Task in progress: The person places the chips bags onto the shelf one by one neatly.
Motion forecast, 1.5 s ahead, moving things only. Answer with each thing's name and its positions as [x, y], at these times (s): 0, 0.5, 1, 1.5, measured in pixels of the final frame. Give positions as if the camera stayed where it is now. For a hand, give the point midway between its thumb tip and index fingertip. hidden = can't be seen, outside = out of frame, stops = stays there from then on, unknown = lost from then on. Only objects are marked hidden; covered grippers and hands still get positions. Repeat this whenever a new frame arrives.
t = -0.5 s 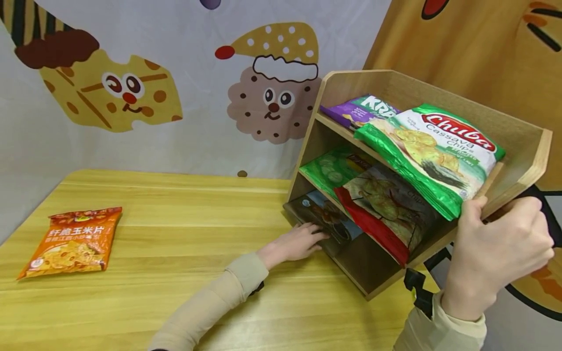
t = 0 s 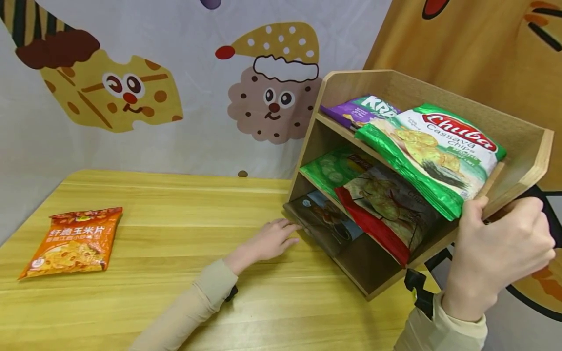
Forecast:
left hand: [301, 234] [246, 208] [164, 209] [110, 222]

